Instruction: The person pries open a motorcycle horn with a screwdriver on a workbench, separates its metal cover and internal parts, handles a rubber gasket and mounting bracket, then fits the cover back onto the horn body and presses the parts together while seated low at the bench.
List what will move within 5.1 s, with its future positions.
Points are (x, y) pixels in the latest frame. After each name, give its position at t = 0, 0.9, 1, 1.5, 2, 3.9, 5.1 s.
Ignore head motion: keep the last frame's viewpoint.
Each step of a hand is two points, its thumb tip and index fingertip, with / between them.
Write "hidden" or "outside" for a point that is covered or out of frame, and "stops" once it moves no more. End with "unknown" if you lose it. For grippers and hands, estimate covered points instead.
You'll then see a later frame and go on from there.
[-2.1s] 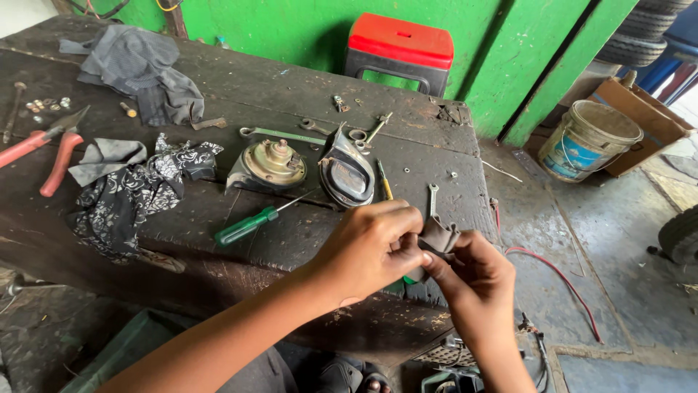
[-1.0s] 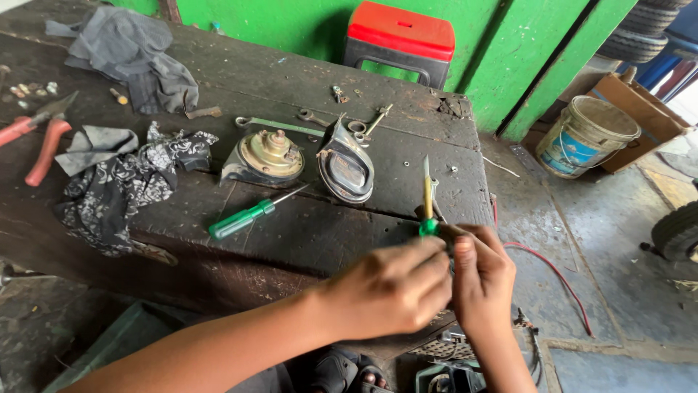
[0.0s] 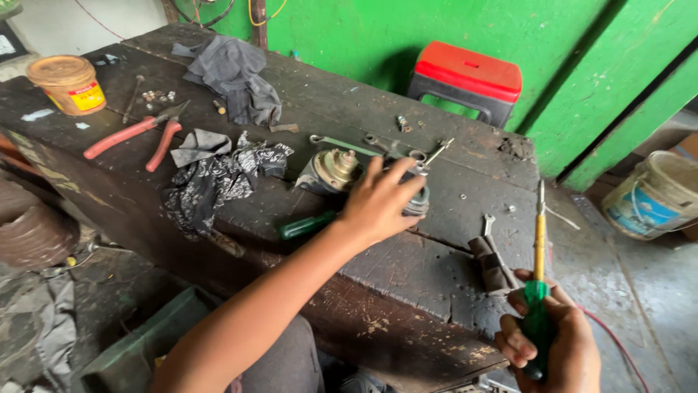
green-handled screwdriver with yellow shaft: (538, 278) (505, 289) (494, 292) (477, 307) (481, 302) (445, 297) (499, 289)
black snail horn with silver metal back: (410, 194) (438, 227) (434, 227) (408, 207) (422, 207) (418, 197) (420, 209)
left hand: (419, 220)/(425, 178) (411, 258)/(463, 185) (418, 267)/(450, 176) (383, 230)/(431, 164) (423, 251)/(423, 150) (410, 239)/(421, 166) (420, 203)/(420, 176)
right hand: (544, 305)/(522, 278) (515, 315)/(489, 292) (506, 320)/(478, 298) (491, 328)/(471, 311) (490, 323)/(474, 303) (465, 318)/(452, 299) (500, 316)/(493, 298)

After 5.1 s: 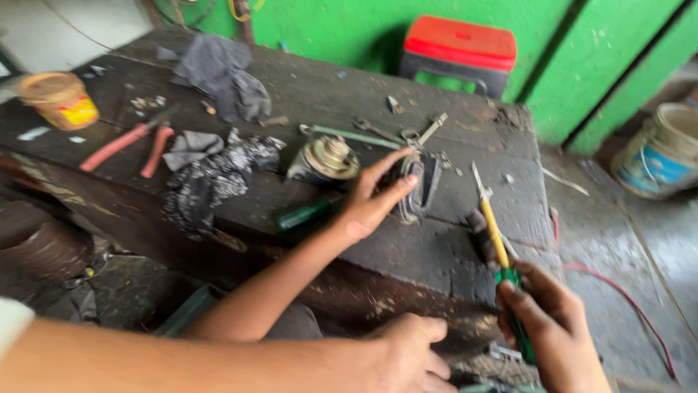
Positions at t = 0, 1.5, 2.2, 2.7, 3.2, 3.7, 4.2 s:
green-handled screwdriver with yellow shaft: (502, 260) outside outside outside outside outside outside
black snail horn with silver metal back: (416, 187) (396, 191) (393, 188) (396, 194) (399, 190) stops
left hand: (414, 180)/(413, 153) (394, 184)/(387, 151) (391, 182)/(382, 160) (396, 182)/(389, 163) (393, 181)/(389, 150) (392, 183)/(385, 153) (392, 185)/(388, 161)
right hand: (505, 287)/(498, 269) outside outside outside outside outside outside

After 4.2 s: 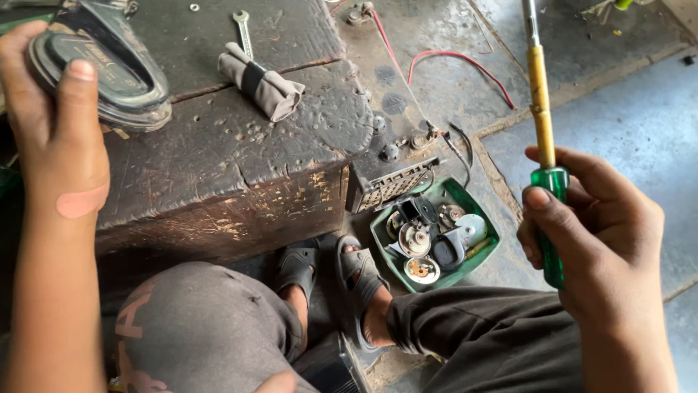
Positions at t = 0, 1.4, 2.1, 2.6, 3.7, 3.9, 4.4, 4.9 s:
green-handled screwdriver with yellow shaft: (546, 153) (617, 114) (507, 266) (485, 297) (478, 252) (478, 252) (478, 252) hidden
black snail horn with silver metal back: (109, 71) hidden (454, 267) (448, 268) (394, 215) (399, 215) (414, 196) outside
black plastic snail horn housing: (417, 212) (417, 212) (417, 212) (417, 212) (417, 212) (418, 208) (427, 191) (457, 131)
left hand: (83, 73)/(58, 36) (436, 289)/(446, 259) (454, 244)/(457, 235) (455, 234)/(462, 226) (398, 216)/(385, 187) (403, 224)/(391, 189) (399, 217)/(393, 176) outside
right hand: (529, 196)/(532, 156) (576, 161)/(583, 106) outside (492, 299)/(496, 297) (425, 241)/(445, 228) (413, 229)/(424, 213) (449, 221)/(446, 215) (484, 162)/(495, 132)

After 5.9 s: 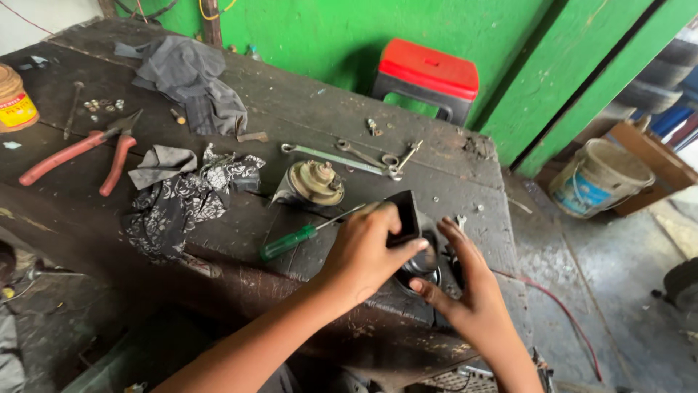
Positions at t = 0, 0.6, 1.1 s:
black snail horn with silver metal back: (404, 224) (366, 244) (378, 240)
black plastic snail horn housing: (428, 265) (405, 251) (416, 244)
left hand: (422, 247)/(392, 235) (379, 283)/(368, 201) (392, 277)/(389, 193)
right hand: (414, 284)/(444, 224) (403, 286)/(425, 223) (421, 288)/(429, 231)

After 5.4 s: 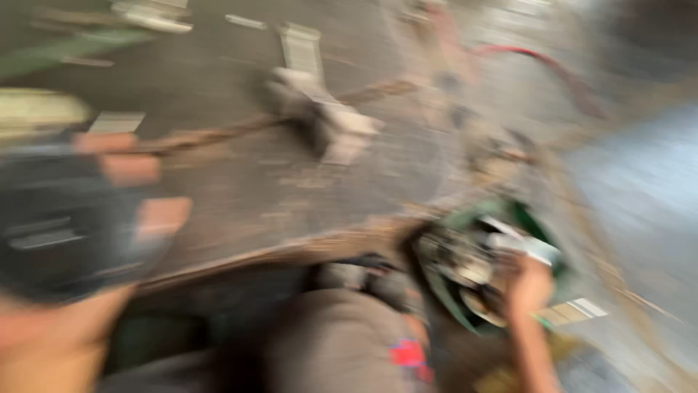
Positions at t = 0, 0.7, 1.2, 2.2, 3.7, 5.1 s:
black snail horn with silver metal back: hidden (121, 232) (93, 246) outside outside (14, 215)
black plastic snail horn housing: hidden hidden hidden (248, 117) (292, 88) (346, 82)
right hand: (505, 256)/(508, 253) (466, 230)/(505, 210) (511, 225)/(533, 222) (289, 150)/(271, 96) (299, 148)/(276, 124) (344, 101)/(300, 68)

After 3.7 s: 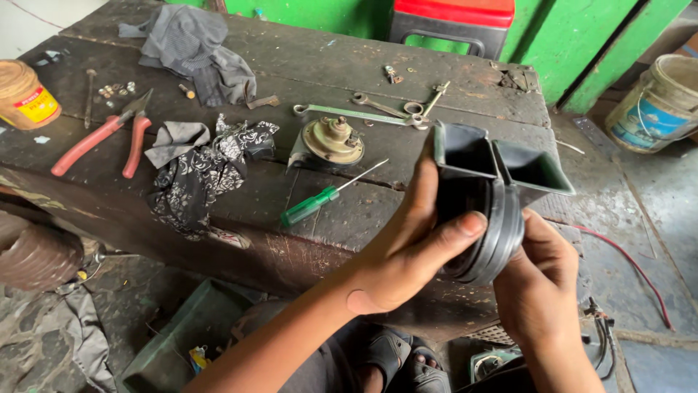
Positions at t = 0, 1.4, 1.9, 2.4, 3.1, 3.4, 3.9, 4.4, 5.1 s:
black snail horn with silver metal back: (467, 205) (500, 211) (568, 246) outside outside (560, 387) (560, 387) (560, 387) hidden
black plastic snail horn housing: (518, 202) (545, 212) (578, 233) outside outside outside outside outside outside
flat black disc horn: hidden hidden hidden hidden (492, 373) (492, 373) (495, 375) (497, 378) (523, 391)
left hand: (480, 223)/(451, 130) (513, 281)/(489, 159) (550, 321)/(541, 191) outside/(669, 239) outside outside/(536, 381) outside/(504, 388) outside/(511, 389) (487, 387)/(495, 387)
right hand: (503, 233)/(493, 214) (542, 222)/(516, 192) (540, 249)/(540, 225) outside outside outside outside outside outside

